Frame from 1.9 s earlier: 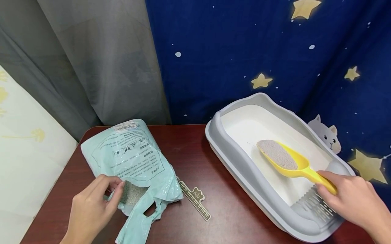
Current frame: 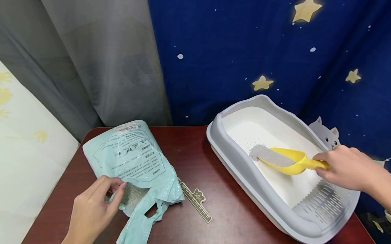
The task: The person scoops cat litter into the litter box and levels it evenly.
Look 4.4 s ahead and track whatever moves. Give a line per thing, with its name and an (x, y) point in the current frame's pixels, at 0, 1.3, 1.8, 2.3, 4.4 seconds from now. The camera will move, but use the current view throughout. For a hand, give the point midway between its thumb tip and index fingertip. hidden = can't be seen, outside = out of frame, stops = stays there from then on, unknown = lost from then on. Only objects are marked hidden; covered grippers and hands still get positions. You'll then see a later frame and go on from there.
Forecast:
yellow plastic litter scoop: (291, 161) hidden hidden (324, 166) (187, 224)

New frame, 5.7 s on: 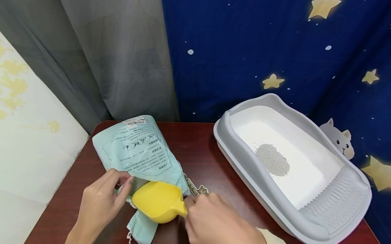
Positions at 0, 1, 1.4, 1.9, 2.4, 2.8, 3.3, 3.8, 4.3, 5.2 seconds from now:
yellow plastic litter scoop: (163, 203) (153, 198) (151, 197) (148, 193) (147, 192) (149, 195) (152, 197) (153, 197) (158, 200) (169, 205)
right hand: (185, 220) (174, 217) (169, 212) (161, 207) (161, 206) (167, 210) (175, 211) (176, 211) (180, 213) (192, 217)

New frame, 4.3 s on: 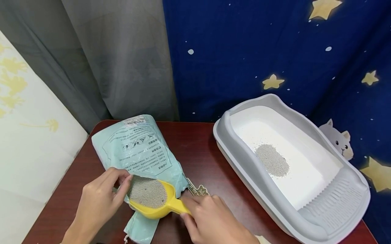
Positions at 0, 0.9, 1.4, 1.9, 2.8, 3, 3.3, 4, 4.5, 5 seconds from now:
yellow plastic litter scoop: (158, 200) (168, 205) (189, 202) (221, 194) (281, 173) (291, 169) (303, 169) (303, 176) (300, 177) (297, 177)
right hand: (180, 214) (192, 217) (217, 219) (249, 216) (309, 199) (321, 195) (334, 194) (330, 198) (325, 198) (320, 197)

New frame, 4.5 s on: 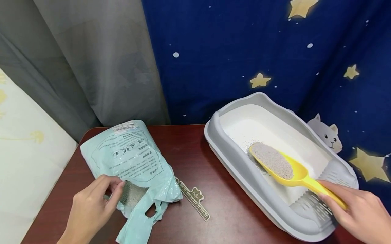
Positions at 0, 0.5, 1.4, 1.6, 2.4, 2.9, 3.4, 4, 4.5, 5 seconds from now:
yellow plastic litter scoop: (291, 172) (288, 173) (288, 177) (290, 178) (293, 181) (298, 180) (299, 180) (300, 177) (296, 171) (282, 159)
right hand: (316, 191) (311, 191) (310, 193) (312, 193) (317, 194) (324, 193) (327, 191) (329, 188) (321, 181) (304, 166)

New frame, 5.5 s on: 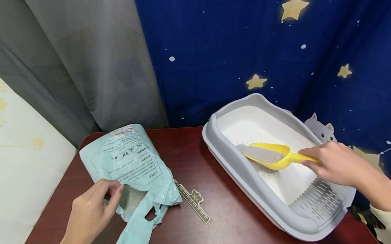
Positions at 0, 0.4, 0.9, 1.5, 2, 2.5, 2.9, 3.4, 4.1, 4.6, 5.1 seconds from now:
yellow plastic litter scoop: (277, 156) (279, 152) (280, 148) (282, 143) (285, 141) (289, 141) (295, 139) (298, 147) (266, 168) (232, 187) (210, 201)
right hand: (298, 160) (296, 154) (297, 150) (301, 145) (303, 144) (309, 143) (322, 144) (330, 155) (297, 185) (261, 201) (237, 214)

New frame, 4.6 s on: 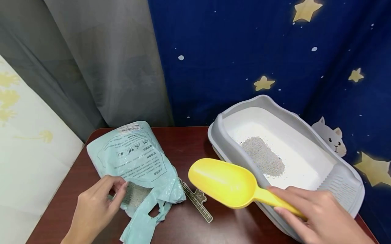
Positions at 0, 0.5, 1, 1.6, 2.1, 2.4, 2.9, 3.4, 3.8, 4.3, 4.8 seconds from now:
yellow plastic litter scoop: (237, 188) (215, 201) (209, 199) (214, 187) (218, 184) (218, 182) stops
right hand: (266, 203) (241, 215) (236, 215) (236, 208) (237, 204) (235, 203) (233, 201) (235, 211) (235, 207) (235, 207) (217, 187)

